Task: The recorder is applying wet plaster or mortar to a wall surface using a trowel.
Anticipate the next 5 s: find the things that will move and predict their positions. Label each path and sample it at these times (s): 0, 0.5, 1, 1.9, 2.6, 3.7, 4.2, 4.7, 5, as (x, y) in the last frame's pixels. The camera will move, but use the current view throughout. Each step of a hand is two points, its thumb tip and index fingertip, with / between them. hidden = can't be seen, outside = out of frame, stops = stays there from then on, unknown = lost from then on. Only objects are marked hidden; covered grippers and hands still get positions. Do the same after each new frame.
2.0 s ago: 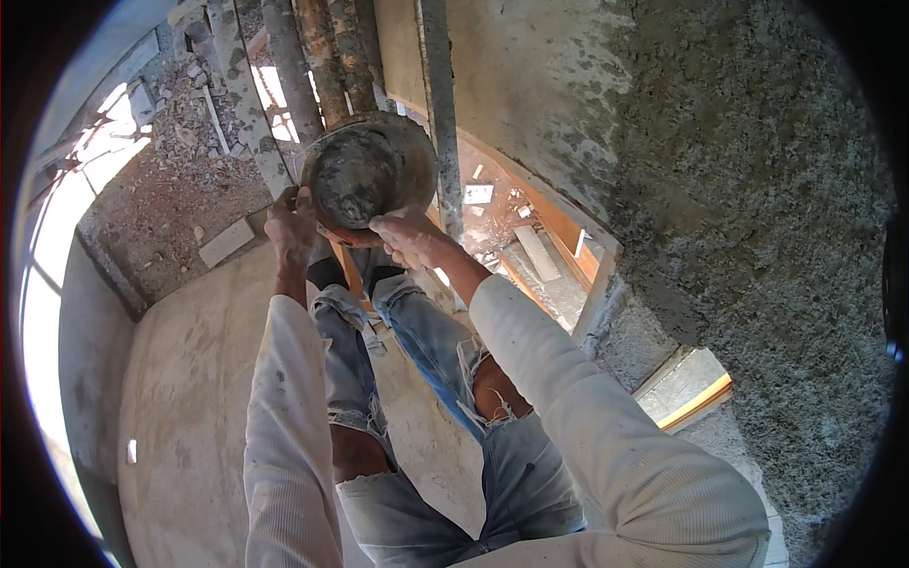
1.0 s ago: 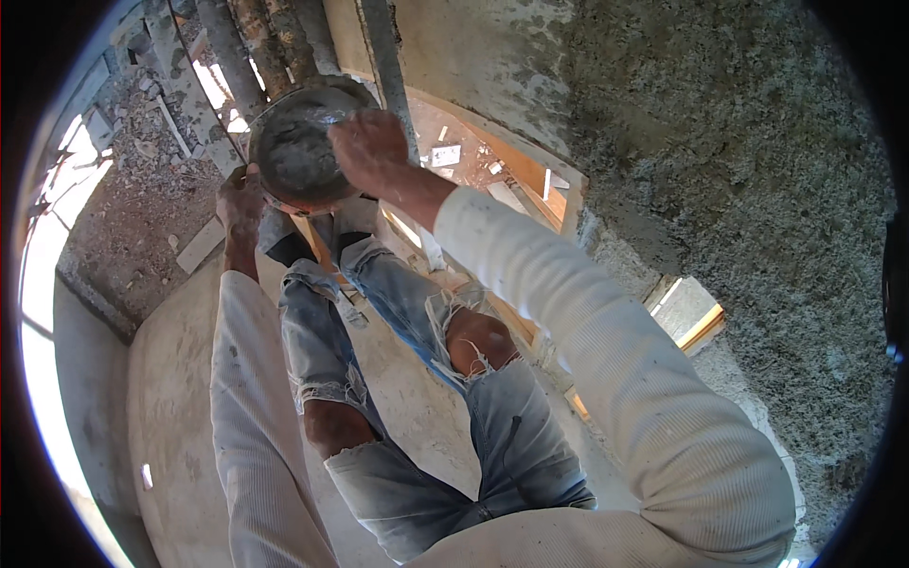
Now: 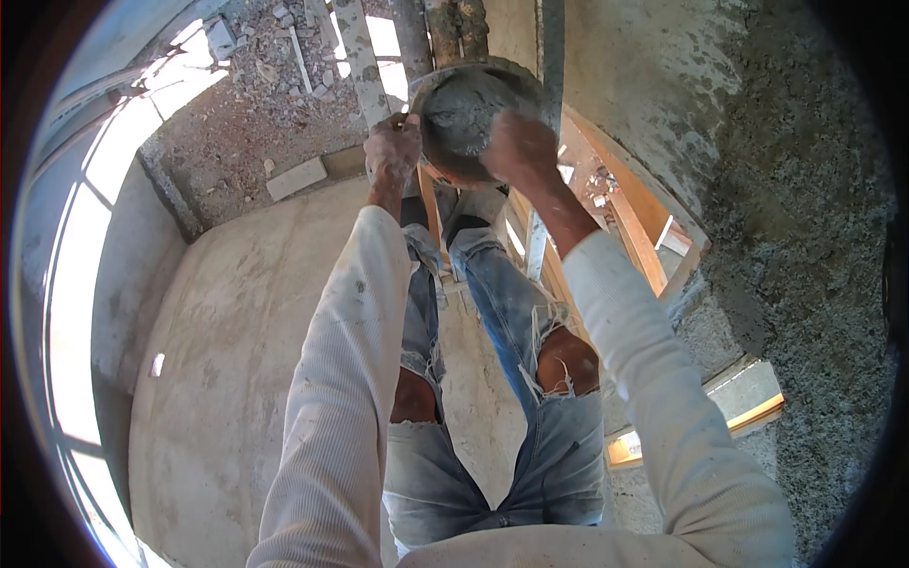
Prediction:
wooden-handled trowel: (480, 116) (475, 123) (473, 131) (500, 130) (481, 124) (830, 160) hidden hidden (634, 139)
left hand: (414, 113)/(405, 114) (411, 122)/(401, 125) (398, 128)/(393, 131) (409, 122)/(406, 126) (402, 120)/(400, 124) (369, 351)/(355, 339) (376, 405)/(380, 402) (375, 386)/(372, 379) (380, 294)/(380, 279)
right hand: (496, 157)/(508, 151) (480, 154)/(487, 148) (475, 166)/(476, 181) (474, 164)/(475, 163) (468, 159)/(477, 162) (810, 243)/(802, 215) unknown

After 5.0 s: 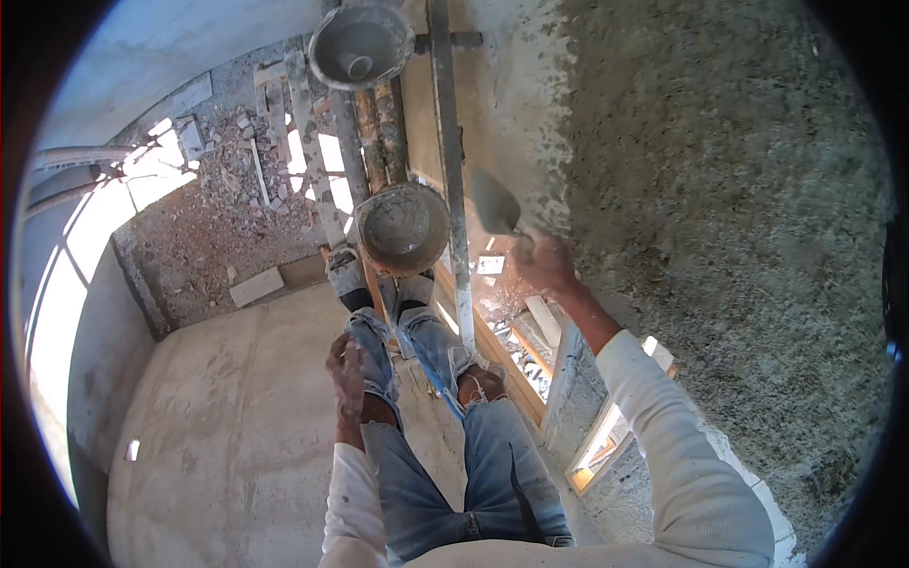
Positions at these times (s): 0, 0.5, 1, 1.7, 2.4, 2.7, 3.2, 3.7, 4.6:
wooden-handled trowel: (501, 213) (400, 230) (447, 180) (559, 213) (429, 211) (393, 163) (570, 198) (402, 231) (646, 104)
left hand: (352, 344)/(351, 336) (394, 320)/(394, 319) (400, 313)/(403, 312) (405, 313)/(411, 314) (401, 312)/(405, 311) (398, 307)/(402, 308) (404, 307)/(410, 308) (403, 308)/(407, 308) (401, 300)/(406, 301)
right hand: (520, 238)/(527, 237) (411, 257)/(418, 257) (450, 218)/(463, 218) (562, 227)/(565, 228) (435, 238)/(444, 240) (428, 207)/(431, 205) (574, 219)/(579, 225) (414, 254)/(420, 255) (633, 124)/(624, 129)

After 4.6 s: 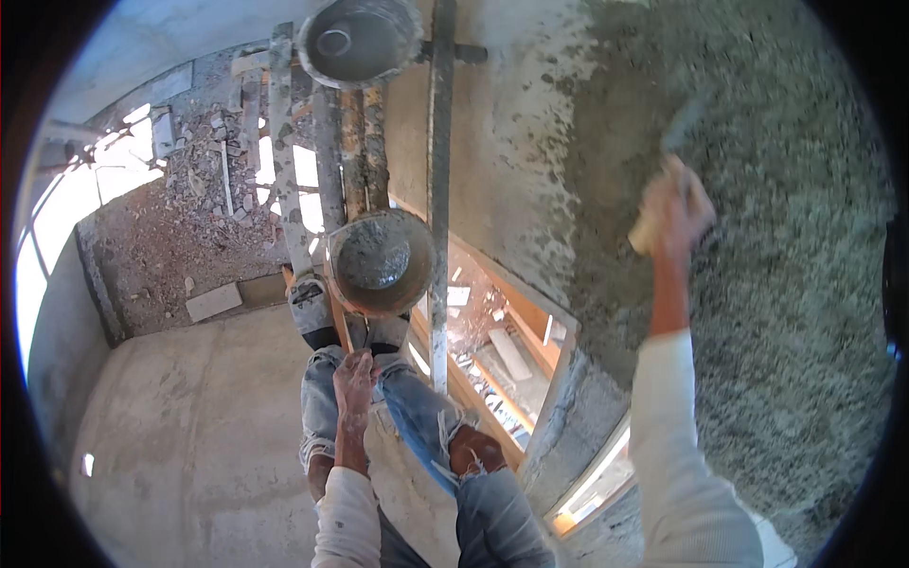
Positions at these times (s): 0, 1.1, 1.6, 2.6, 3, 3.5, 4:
wooden-handled trowel: (675, 146) (409, 139) (663, 89) (424, 199) (454, 28) (507, 205) (378, 268)
right hand: (659, 168)/(647, 172) (419, 187)/(432, 184) (657, 113)/(643, 120) (428, 233)/(439, 237) (490, 41)/(472, 68) (527, 231)/(533, 237) (392, 300)/(400, 300)

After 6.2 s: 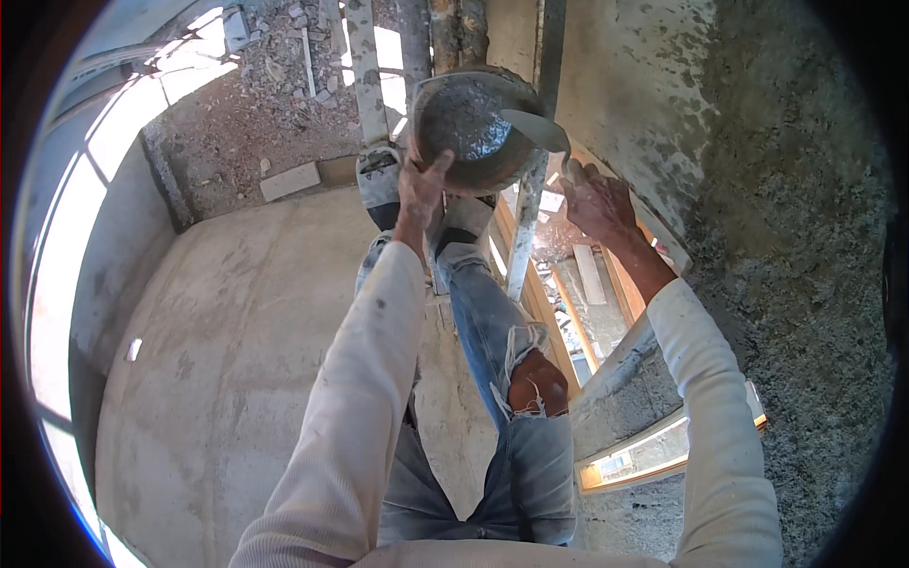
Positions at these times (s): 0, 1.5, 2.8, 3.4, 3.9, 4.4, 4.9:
orange mortar bucket: (476, 131) (695, 544) hidden (98, 462) (187, 520) hidden (63, 308)
wooden-handled trowel: (545, 139) (650, 452) (755, 445) hidden hidden (722, 349) hidden
left hand: (445, 152)/(431, 143) (555, 548)/(549, 504) unknown
right hand: (572, 194)/(578, 175) (620, 498)/(630, 462) (704, 519)/(709, 481) unknown

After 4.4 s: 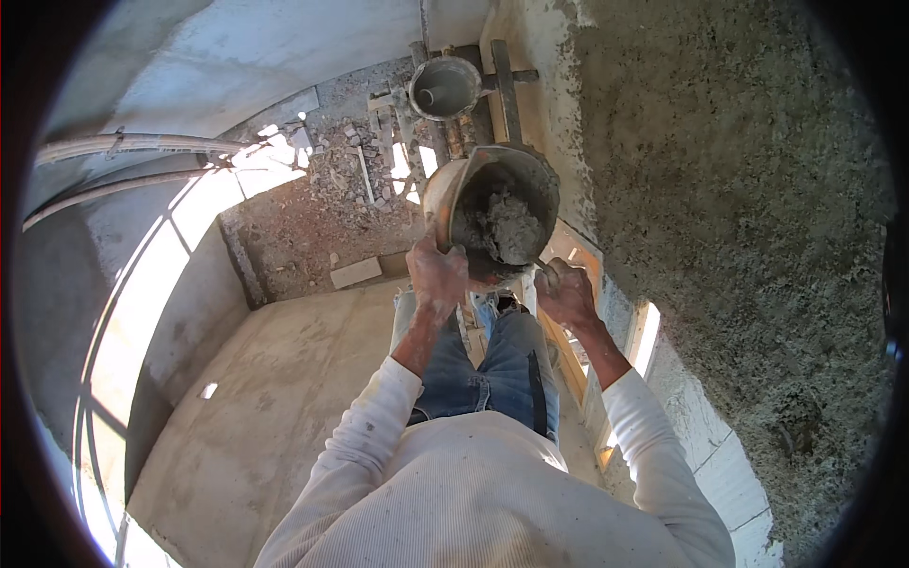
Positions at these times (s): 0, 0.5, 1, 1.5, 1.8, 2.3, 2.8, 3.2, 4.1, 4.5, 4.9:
orange mortar bucket: (491, 210) (393, 227) (378, 247) (483, 200) (468, 183) (387, 234) (437, 222) (528, 201) (369, 248) (393, 254) (517, 234)
wooden-handled trowel: (518, 237) (443, 135) (638, 99) (502, 223) (522, 144) (560, 46) (491, 200) (525, 249) (541, 114) (614, 165) (528, 244)
left hand: (452, 249)/(442, 216) (366, 265)/(360, 246) (352, 281)/(345, 265) (448, 242)/(437, 207) (434, 217)/(427, 197) (361, 266)/(353, 252) (410, 254)/(397, 231) (490, 250)/(494, 187) (345, 284)/(335, 262) (362, 287)/(350, 266) (474, 269)/(465, 237)
right hand: (534, 270)/(542, 268) (488, 171)/(499, 172) (649, 141)/(652, 157) (521, 248)/(527, 243) (538, 185)/(549, 178) (592, 57)/(591, 69) (524, 230)/(525, 221) (539, 261)/(542, 251) (601, 144)/(593, 156) (639, 209)/(642, 217) (544, 279)/(549, 274)

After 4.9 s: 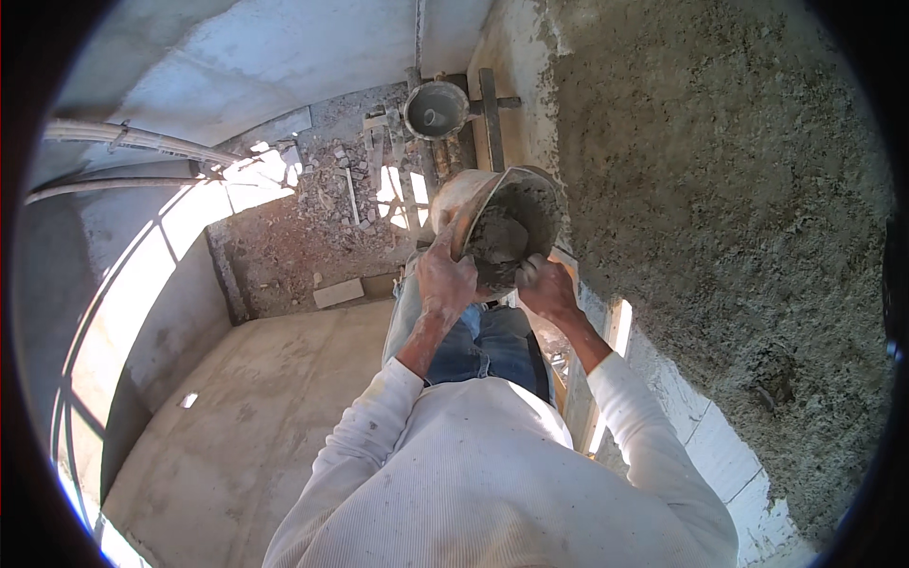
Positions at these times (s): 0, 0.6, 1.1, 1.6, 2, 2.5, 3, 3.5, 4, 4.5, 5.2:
orange mortar bucket: (497, 227) (401, 244) (389, 253) (531, 228) (549, 240) (525, 236) (382, 244) (346, 270) (499, 201) (554, 217) (528, 211)
wooden-handled trowel: (507, 244) (443, 206) (566, 190) (531, 234) (552, 236) (527, 251) (496, 100) (725, 42) (502, 213) (540, 228) (522, 237)
left hand: (461, 257)/(453, 230) (373, 270)/(367, 249) (357, 278)/(347, 259) (486, 244)/(489, 204) (506, 252)/(518, 210) (478, 251)/(482, 225) (358, 283)/(348, 260) (326, 302)/(317, 285) (452, 224)/(447, 184) (512, 231)/(521, 185) (487, 225)/(485, 193)
right hand: (521, 275)/(526, 271) (485, 230)/(488, 229) (581, 224)/(585, 219) (540, 271)/(545, 262) (551, 284)/(555, 275) (538, 293)/(543, 280) (528, 139)/(543, 136) (710, 66)/(703, 79) (497, 256)/(504, 245) (537, 262)/(541, 256) (549, 268)/(554, 262)

